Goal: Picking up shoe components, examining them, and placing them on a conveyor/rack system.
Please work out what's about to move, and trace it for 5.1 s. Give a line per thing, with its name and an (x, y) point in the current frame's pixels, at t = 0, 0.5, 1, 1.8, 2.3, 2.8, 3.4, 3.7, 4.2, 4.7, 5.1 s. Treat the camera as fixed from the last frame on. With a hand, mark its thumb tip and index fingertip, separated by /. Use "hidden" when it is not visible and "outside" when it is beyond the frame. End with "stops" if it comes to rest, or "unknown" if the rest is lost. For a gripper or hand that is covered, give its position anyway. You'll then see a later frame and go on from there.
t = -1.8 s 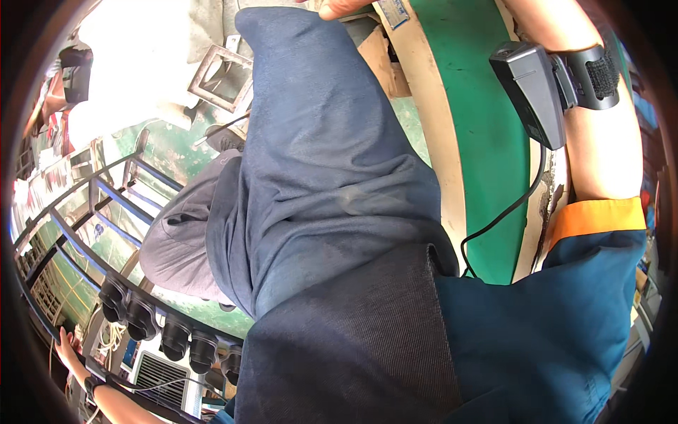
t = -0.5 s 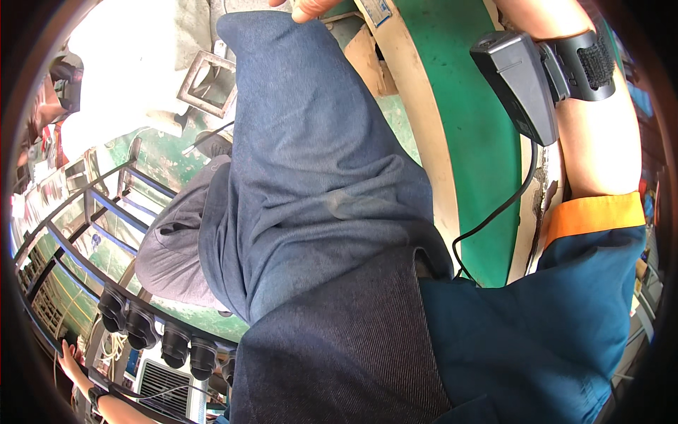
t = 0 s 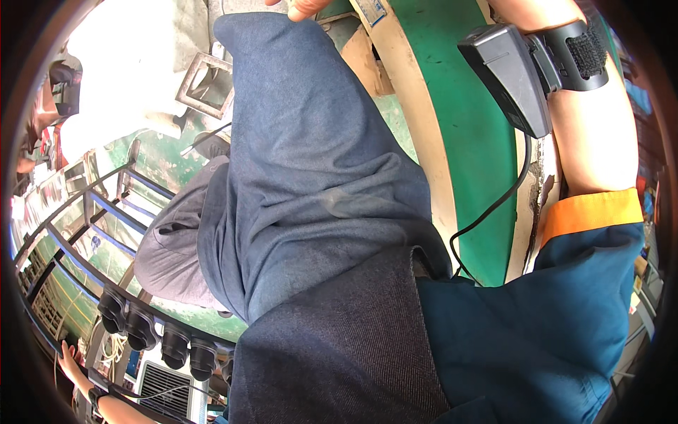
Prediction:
right hand: (318, 9)/outside (298, 7)/outside (331, 29)/(299, 11) (329, 26)/(300, 4) (340, 23)/(301, 10) (337, 13)/(305, 2) (337, 29)/(310, 7) (330, 35)/(303, 13) (323, 39)/(298, 21) (317, 42)/(296, 22) (314, 47)/(291, 24)

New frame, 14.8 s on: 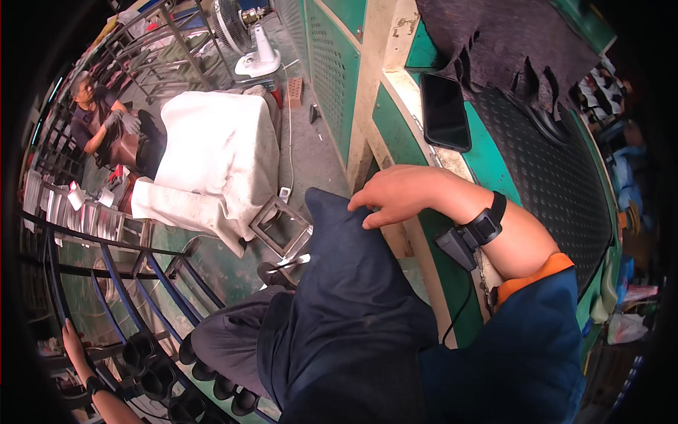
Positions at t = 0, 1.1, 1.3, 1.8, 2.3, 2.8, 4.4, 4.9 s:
right hand: (370, 225)/(357, 206) (367, 224)/(353, 207) (366, 224)/(352, 205) (365, 222)/(352, 203) (363, 223)/(349, 203) (364, 224)/(351, 204) (361, 170)/(343, 141) (555, 83)/(552, 88)

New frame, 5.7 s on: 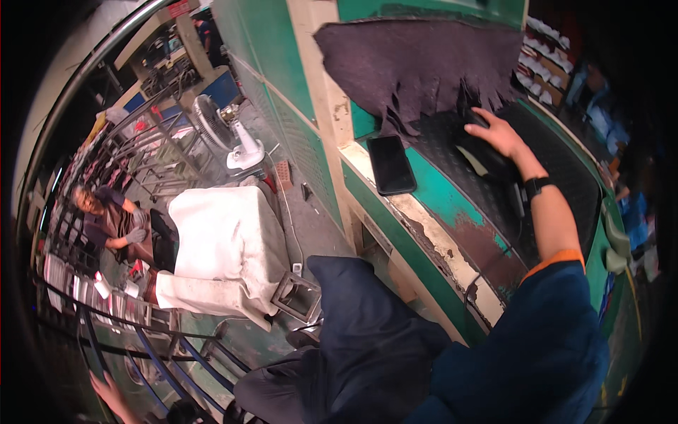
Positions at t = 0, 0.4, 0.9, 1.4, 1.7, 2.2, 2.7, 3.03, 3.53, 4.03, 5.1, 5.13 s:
black slip-on shoe: (488, 157) (527, 130) (325, 337) (323, 342) (321, 341) (317, 350) (317, 349) (316, 354) (312, 358) (307, 327) (289, 363) (293, 364)
pale green shoe last: (474, 162) (495, 97) hidden hidden hidden hidden hidden hidden hidden hidden hidden hidden
left hand: (107, 358)/(94, 354) (273, 323)/(236, 263) (304, 357)/(321, 337) (303, 359)/(309, 343) (303, 356)/(305, 342) (271, 321)/(269, 314) (281, 306)/(294, 308) (283, 313)/(296, 310) (282, 317)/(298, 309) (271, 329)/(280, 307) (265, 381)/(269, 349) (270, 382)/(271, 352)
right hand: (475, 131)/(483, 110) (555, 68)/(525, 58) (314, 263)/(307, 273) (313, 284)/(310, 293) (315, 283)/(313, 292) (289, 303)/(287, 317) (287, 306)/(285, 320) (282, 311)/(281, 325) (288, 318)/(288, 330) (300, 257)/(290, 283) (289, 267)/(272, 284) (291, 268)/(274, 284)

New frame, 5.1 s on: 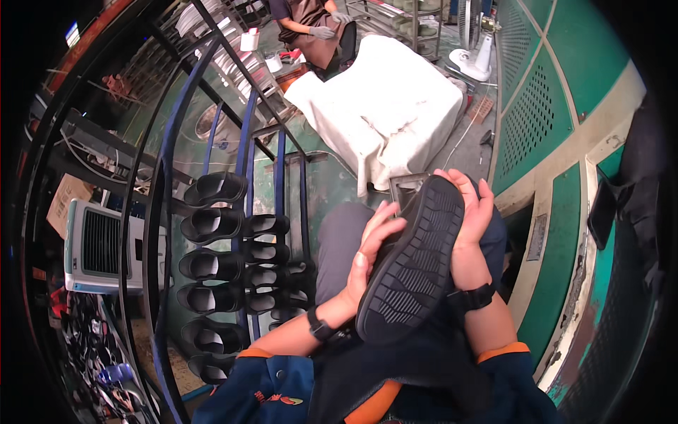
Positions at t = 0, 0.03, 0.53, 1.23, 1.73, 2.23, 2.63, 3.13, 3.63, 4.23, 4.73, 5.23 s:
black slip-on shoe: (411, 260) (410, 263) (397, 241) (338, 240) (404, 184) (384, 217) (312, 147) (223, 130) stops
left hand: (366, 253)/(396, 225) (367, 257)/(390, 228) (324, 293)/(353, 233) (316, 271)/(284, 221) (395, 294)/(397, 246) (422, 288)/(403, 281) (356, 191)/(339, 193) (250, 152)/(236, 135) (246, 178)/(240, 166) (333, 212)/(336, 196) (330, 206)/(329, 201) (358, 197)/(351, 192)
right hand: (475, 178)/(447, 174) (475, 181)/(448, 176) (446, 209)/(423, 218) (382, 190)/(347, 212) (444, 189)/(405, 185) (435, 212)/(412, 191) (457, 205)/(429, 196) (474, 223)/(453, 217) (448, 219)/(430, 217) (610, 161)/(592, 155) unknown

